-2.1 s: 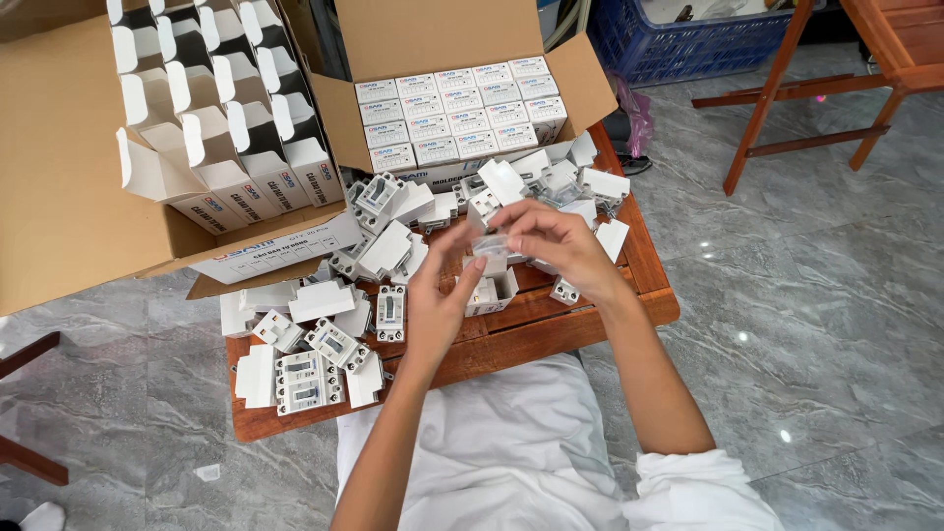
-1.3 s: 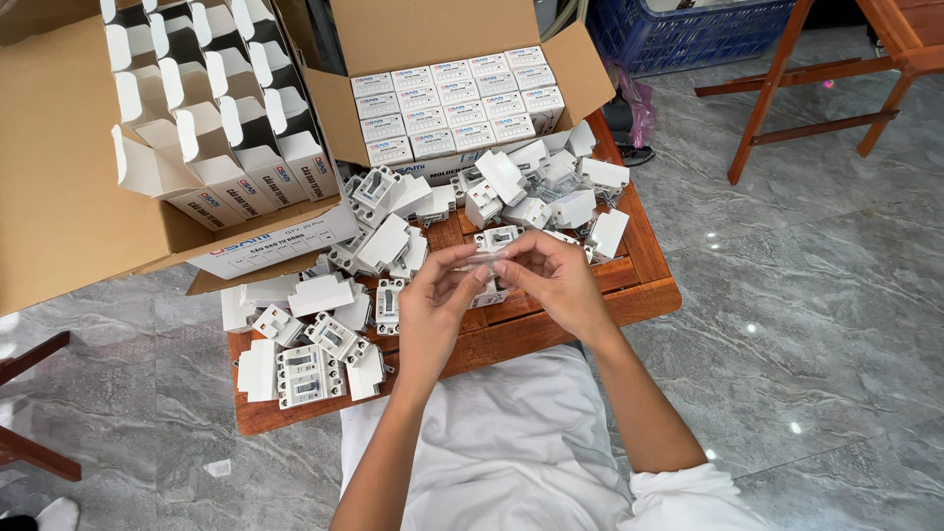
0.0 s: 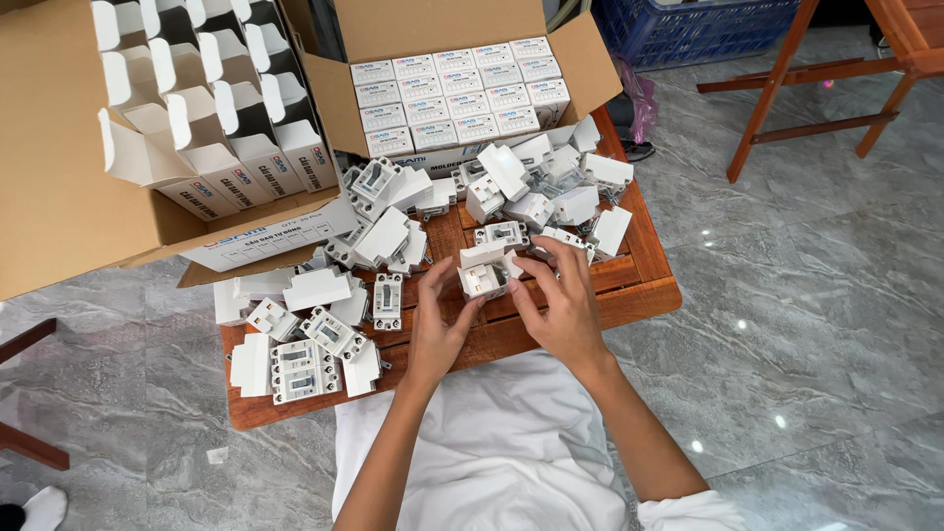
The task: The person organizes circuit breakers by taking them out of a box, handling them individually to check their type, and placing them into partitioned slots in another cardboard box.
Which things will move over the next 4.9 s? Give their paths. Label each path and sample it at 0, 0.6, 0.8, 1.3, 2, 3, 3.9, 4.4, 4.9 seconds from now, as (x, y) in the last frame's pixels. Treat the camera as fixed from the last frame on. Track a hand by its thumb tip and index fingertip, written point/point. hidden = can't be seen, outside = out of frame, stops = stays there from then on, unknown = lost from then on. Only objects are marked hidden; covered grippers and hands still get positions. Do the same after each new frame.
small white product box: (485, 274) (491, 274) (487, 277) (486, 276) (484, 278) (564, 91) (552, 100) (555, 123) (555, 123)
left hand: (479, 299)/(449, 255) (479, 294)/(480, 287) (479, 294)/(464, 283) (483, 297)/(486, 277) (472, 303)/(463, 257) (485, 303)/(468, 262) (482, 303)/(472, 273) (482, 294)/(470, 259) (430, 145)/(375, 124)
right hand: (514, 280)/(516, 261) (510, 283)/(522, 254) (501, 279)/(496, 264) (501, 284)/(491, 274) (469, 303)/(492, 268) (565, 88)/(585, 58) (539, 108)/(562, 79) (549, 133)/(569, 104) (580, 89)/(590, 94)

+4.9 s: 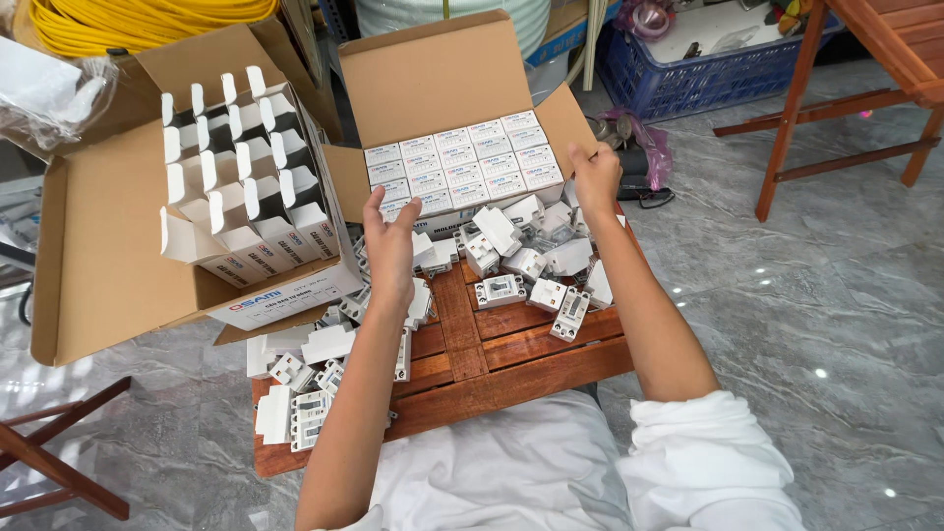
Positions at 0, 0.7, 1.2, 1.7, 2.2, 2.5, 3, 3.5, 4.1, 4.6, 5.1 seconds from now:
white OSAMI carton of sealed small boxes: (462, 167) (484, 167) (483, 159) (475, 165) (466, 173) stops
left hand: (418, 199)/(377, 186) (427, 196)/(379, 185) (447, 167)/(391, 147) (408, 182)/(405, 166) (391, 168)/(348, 115) (397, 171)/(366, 143) (409, 214)/(382, 190) (406, 221)/(396, 201) (400, 212)/(402, 203) (452, 211)/(456, 197) (446, 212)/(461, 191)
right hand: (570, 142)/(581, 146) (606, 142)/(607, 147) (594, 136)/(595, 132) (559, 163)/(550, 153) (535, 161)/(549, 89) (530, 161)/(546, 93) (546, 191)/(554, 141) (552, 181)/(549, 163) (557, 178)/(560, 167) (544, 181)/(545, 167) (547, 179)/(532, 174)

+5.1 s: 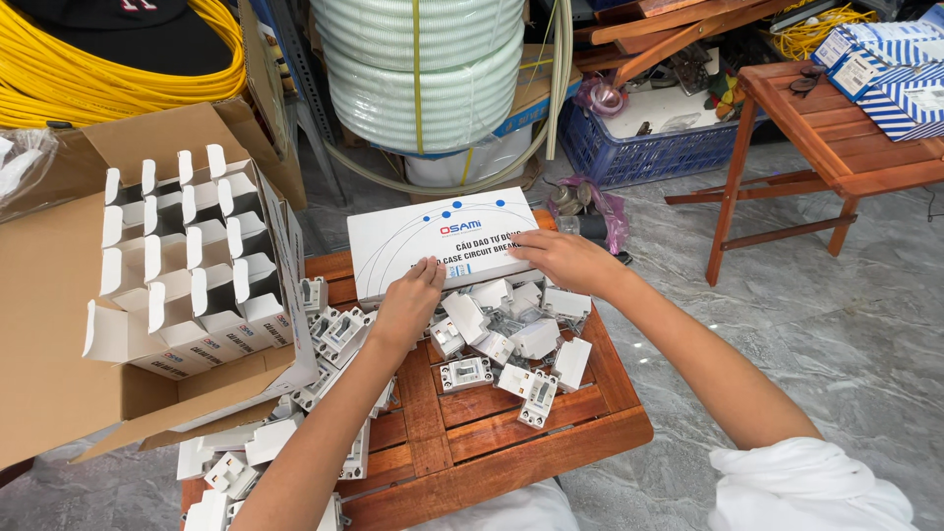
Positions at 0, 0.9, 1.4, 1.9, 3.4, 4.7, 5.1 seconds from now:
left hand: (426, 290)/(442, 269) (435, 288)/(466, 264) (432, 288)/(468, 263) (434, 289)/(469, 263) (456, 290)/(464, 273) (402, 297)/(401, 279) (419, 273)/(397, 260)
right hand: (529, 262)/(514, 256) (542, 262)/(540, 243) (544, 264)/(542, 231) (545, 260)/(541, 244) (528, 259)/(529, 261) (499, 270)/(496, 264) (503, 258)/(497, 252)

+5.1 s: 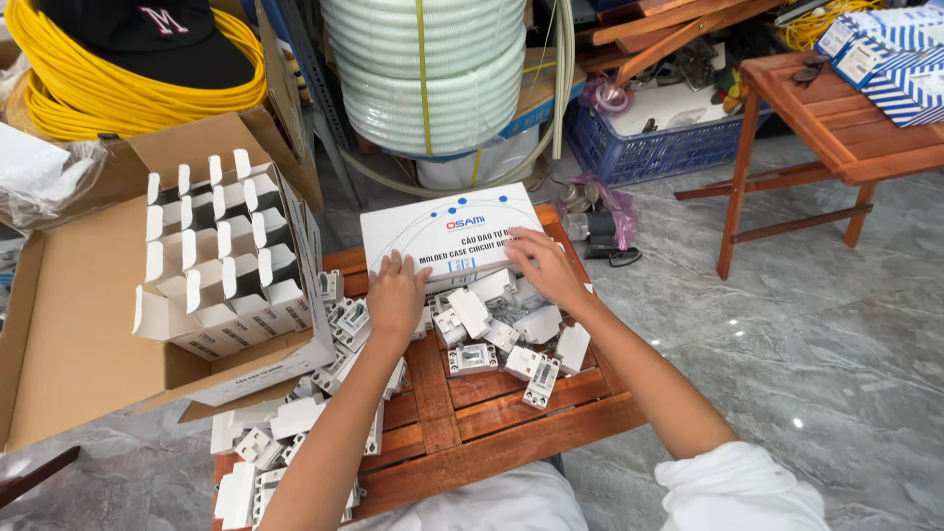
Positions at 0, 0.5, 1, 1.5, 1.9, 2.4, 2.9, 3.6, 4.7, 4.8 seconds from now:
white OSAMI carton of sealed small boxes: (451, 239) (449, 240) (470, 302) stops
OSAMI carton of open empty small boxes: (226, 271) (226, 271) (226, 271) (248, 289) (248, 283) (409, 201) (462, 219) (463, 214) (462, 228) (462, 228)
white circuit breaker: (524, 363) (524, 363) (524, 363) (524, 363) (524, 363) (524, 363) (524, 363) (524, 363) (537, 384) (537, 383)
left hand: (429, 268)/(409, 257) (435, 249)/(399, 235) (410, 384)/(289, 357) (333, 394)/(211, 430) (356, 385)/(226, 419) (433, 356)/(401, 309) (407, 298)/(387, 251) (404, 233)/(365, 251) (457, 456)/(465, 437) (458, 452)/(465, 428)
right hand: (508, 252)/(502, 246) (500, 233)/(518, 210) (400, 177)/(409, 163) (254, 154)/(268, 159) (264, 160)/(267, 174) (536, 128)/(528, 127) (563, 226)/(574, 223) (557, 223)/(563, 231) (522, 401)/(541, 372) (522, 405)/(539, 373)

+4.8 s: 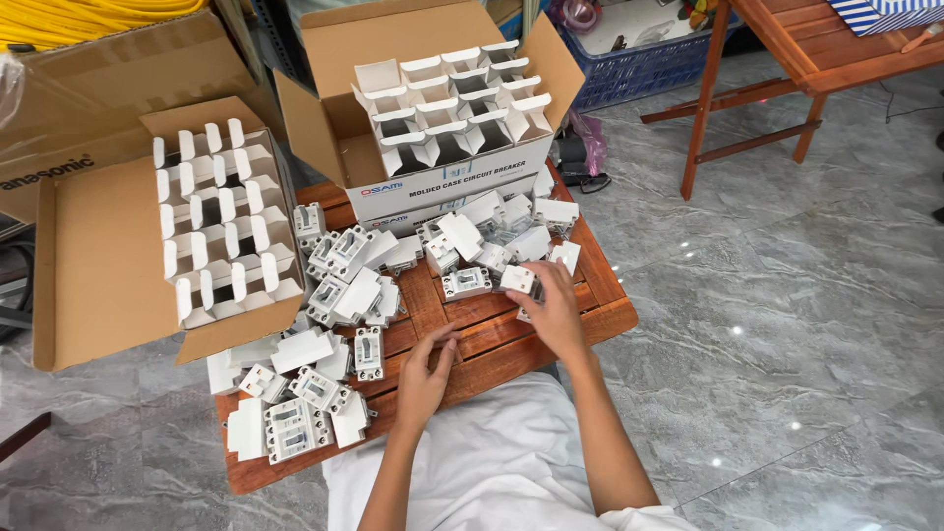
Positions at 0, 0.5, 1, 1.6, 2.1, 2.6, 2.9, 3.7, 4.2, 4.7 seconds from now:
white circuit breaker: (518, 280) (471, 297) (466, 310) (445, 290) (446, 297) (445, 299) (445, 301) (441, 299) (452, 300) (449, 300)
left hand: (451, 342)/(456, 321) (479, 337)/(447, 291) (471, 339)/(451, 303) (424, 282)/(427, 269) (429, 291)/(428, 269) (429, 295)/(428, 272) (431, 301)/(426, 275) (423, 295)/(426, 275) (431, 298)/(427, 277) (431, 299)/(421, 273)
right hand: (508, 296)/(522, 266) (482, 280)/(465, 271) (480, 308)/(476, 282) (448, 320)/(455, 285) (450, 319)/(455, 285) (447, 324)/(455, 286) (453, 324)/(455, 289) (454, 327)/(453, 291) (464, 314)/(458, 290) (469, 310)/(462, 286)

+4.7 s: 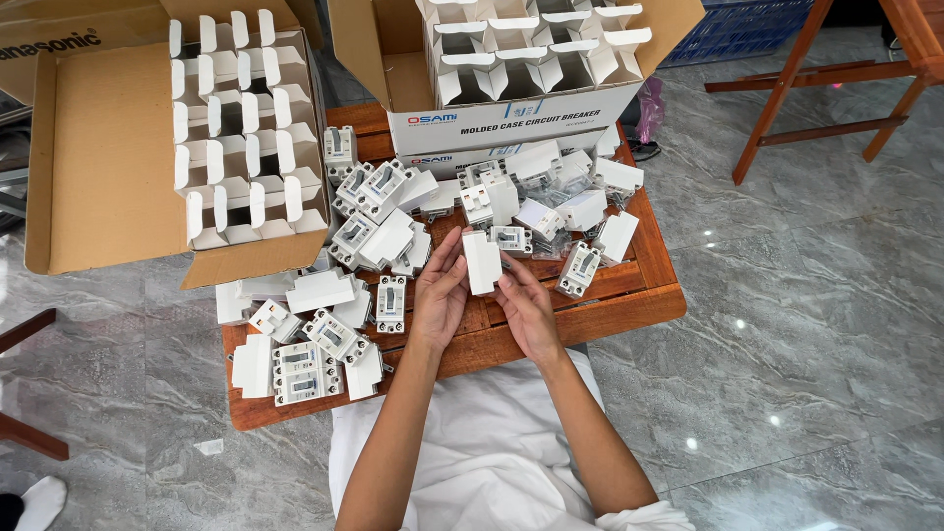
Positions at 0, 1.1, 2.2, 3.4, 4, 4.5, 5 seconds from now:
left hand: (465, 259)/(457, 228) (475, 265)/(473, 244) (467, 259)/(469, 238) (467, 261)/(464, 234) (465, 262)/(468, 243) stops
right hand: (504, 276)/(499, 249) (512, 272)/(507, 242) (504, 284)/(500, 250) (509, 276)/(502, 246) (497, 290)/(505, 251) (492, 292)/(499, 257) (499, 286)/(505, 251)

